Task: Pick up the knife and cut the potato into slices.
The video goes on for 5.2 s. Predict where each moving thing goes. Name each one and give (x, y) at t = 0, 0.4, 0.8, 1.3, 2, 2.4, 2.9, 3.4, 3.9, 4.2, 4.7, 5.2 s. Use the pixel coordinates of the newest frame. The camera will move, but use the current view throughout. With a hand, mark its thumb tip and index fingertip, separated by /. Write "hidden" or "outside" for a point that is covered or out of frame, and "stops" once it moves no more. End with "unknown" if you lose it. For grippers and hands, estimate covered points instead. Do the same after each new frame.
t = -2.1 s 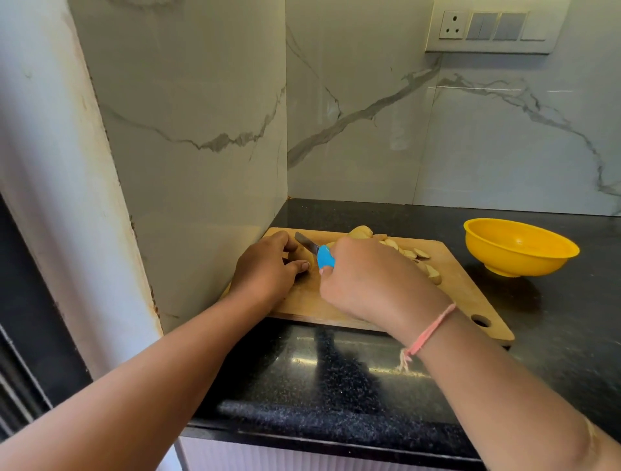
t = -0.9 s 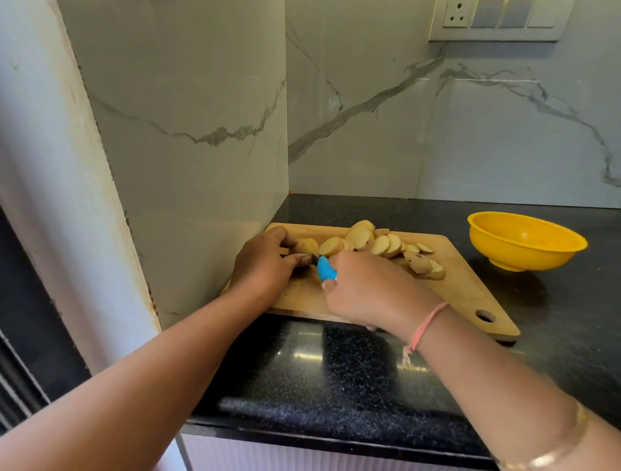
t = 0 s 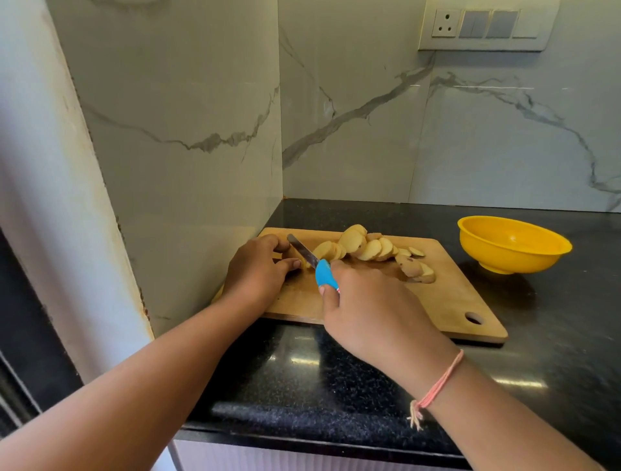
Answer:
knife with blue handle: (327, 276) (315, 268) (323, 269) (309, 258) (311, 263) (321, 273) (358, 291) (375, 266) (345, 279) (340, 277) (337, 277) (335, 284)
potato: (293, 255) (292, 254) (294, 255) (286, 253) (294, 253) (294, 254) (300, 256) (304, 260) (304, 268) stops
left hand: (298, 255)/(287, 242) (299, 254)/(290, 243) (300, 256)/(292, 243) (297, 256)/(296, 250) (300, 255)/(297, 248) (301, 254)/(295, 249) (300, 255)/(296, 245) (308, 263)/(303, 240) (305, 264)/(299, 260) (305, 265)/(301, 256) (306, 265)/(301, 259) (310, 264)/(303, 262)
right hand: (319, 272)/(321, 252) (310, 270)/(317, 244) (318, 278)/(322, 276) (304, 268)/(310, 264) (308, 273)/(314, 268) (319, 281)/(322, 266) (358, 300)/(355, 285) (376, 267)/(366, 262) (346, 272)/(348, 287) (345, 270)/(341, 270) (340, 272)/(340, 276) (339, 278)/(335, 282)

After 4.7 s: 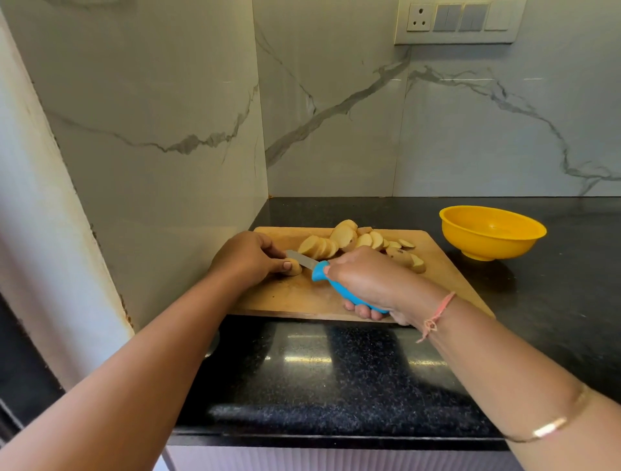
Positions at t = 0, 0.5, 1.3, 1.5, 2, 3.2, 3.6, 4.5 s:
knife with blue handle: (324, 273) (323, 280) (326, 284) (326, 292) (320, 291) (323, 289) (346, 279) (342, 285)
potato: (291, 267) (293, 265) (292, 263) (291, 264) (298, 264) (303, 264) (305, 264) (300, 260)
left hand: (293, 263)/(288, 257) (297, 261)/(290, 260) (296, 260)/(290, 253) (296, 260)/(291, 254) (304, 257)/(297, 260) (308, 255)/(297, 255) (302, 275)/(314, 248) (305, 266)/(300, 248)
right hand: (326, 268)/(327, 272) (325, 274)/(322, 278) (329, 274)/(326, 278) (331, 281)/(323, 278) (325, 285)/(318, 279) (325, 284)/(324, 293) (347, 270)/(347, 275) (349, 277)/(338, 264)

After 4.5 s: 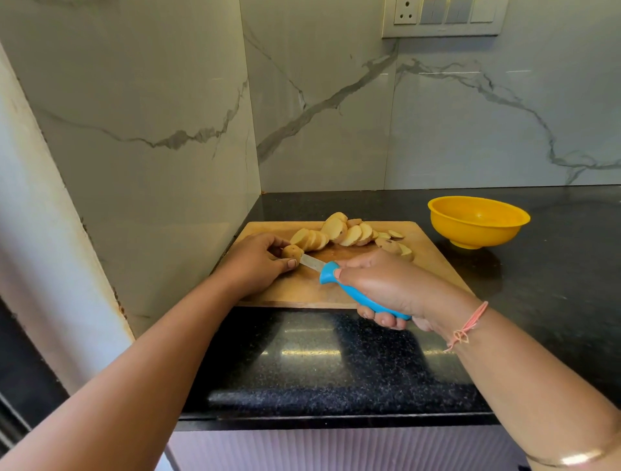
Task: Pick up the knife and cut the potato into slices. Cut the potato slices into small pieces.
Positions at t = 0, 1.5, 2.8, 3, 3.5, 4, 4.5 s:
knife with blue handle: (333, 275) (313, 282) (388, 214) (380, 217) (385, 212) (382, 209) (392, 209)
potato: (292, 253) (267, 248) (299, 260) stops
pile of potato slices: (343, 232) (343, 232) (343, 231) (343, 230) (354, 230) (347, 234) (366, 230)
left hand: (297, 258)/(292, 241) (277, 242)/(262, 246) (295, 198)/(300, 211) (306, 193)/(309, 208) (346, 202)/(353, 216) (342, 217)/(322, 211) (356, 210)/(353, 203)
right hand: (339, 267)/(329, 255) (312, 283)/(315, 274) (390, 205)/(384, 223) (384, 209)/(377, 228) (390, 204)/(381, 222) (387, 204)/(376, 212) (397, 205)/(386, 209)

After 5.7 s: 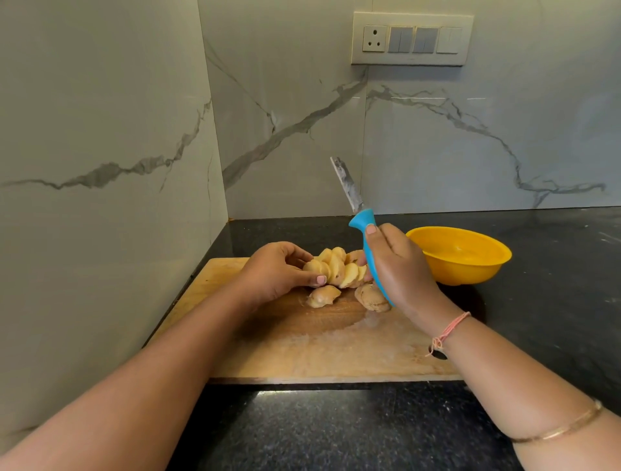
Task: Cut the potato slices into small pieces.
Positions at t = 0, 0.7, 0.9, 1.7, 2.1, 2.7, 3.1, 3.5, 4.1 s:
knife with blue handle: (366, 225) (320, 258) (314, 253) (295, 293) (298, 276) (299, 306) (299, 306) (297, 306) (290, 303)
pile of potato slices: (339, 270) (314, 277) stops
potato slice: (316, 271) (281, 280) (272, 291) (261, 300) (260, 299) (260, 300) (261, 300) (261, 301) (266, 300)
left hand: (329, 277)/(317, 258) (287, 262)/(283, 255) (270, 273)/(277, 268) (241, 306)/(264, 285) (258, 302)/(257, 285) (255, 302)/(246, 262) (259, 302)/(254, 266) (261, 301)/(254, 266) (262, 297)/(261, 315)
right hand: (368, 222)/(361, 243) (322, 252)/(322, 275) (316, 251)/(316, 275) (298, 288)/(303, 312) (298, 274)/(303, 292) (292, 295)/(283, 265) (287, 295)/(284, 272) (293, 305)/(290, 299) (288, 301)/(291, 301)

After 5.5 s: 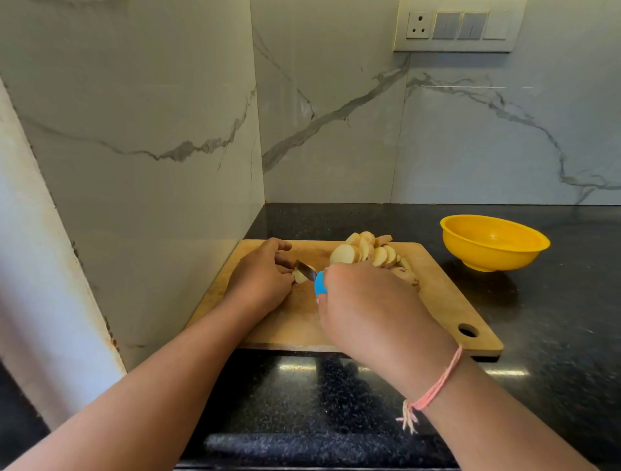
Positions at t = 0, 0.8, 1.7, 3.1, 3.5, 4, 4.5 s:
knife with blue handle: (320, 284) (370, 270) (349, 285) (327, 274) (344, 297) (345, 293) (322, 282)
potato slice: (300, 277) (305, 274) (304, 273) (302, 271) (300, 269) (299, 271) (266, 265)
left hand: (290, 272)/(289, 240) (292, 275)/(318, 252) (304, 271)/(302, 255) (299, 270)/(295, 247) (300, 268)/(294, 246) (276, 260)/(282, 254) (249, 263)/(261, 241)
right hand: (319, 279)/(318, 274) (365, 254)/(364, 242) (339, 271)/(345, 265) (323, 275)/(330, 281) (338, 299)/(354, 310) (337, 296)/(339, 297) (317, 279)/(323, 284)

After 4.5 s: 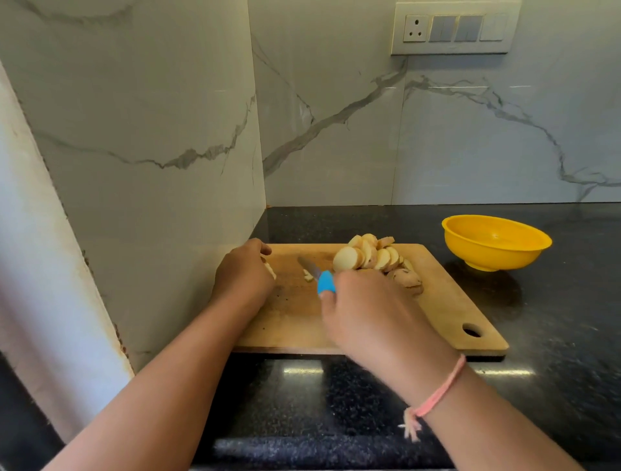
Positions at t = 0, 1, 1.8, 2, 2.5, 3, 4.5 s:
knife with blue handle: (326, 285) (330, 292) (335, 310) (351, 298) (367, 289) (368, 288) (385, 276)
potato slice: (270, 269) (294, 275) (298, 276) (297, 277) (313, 276) hidden (256, 270)
left hand: (253, 268)/(265, 245) (289, 266)/(287, 274) (288, 268)/(290, 274) (281, 261)/(287, 265) (308, 258)/(295, 249) (272, 246)/(267, 243) (357, 254)/(351, 243)
right hand: (322, 282)/(327, 287) (323, 281)/(330, 280) (326, 317)/(326, 301) (343, 285)/(343, 278) (366, 280)/(364, 275) (369, 280)/(364, 274) (386, 274)/(383, 268)

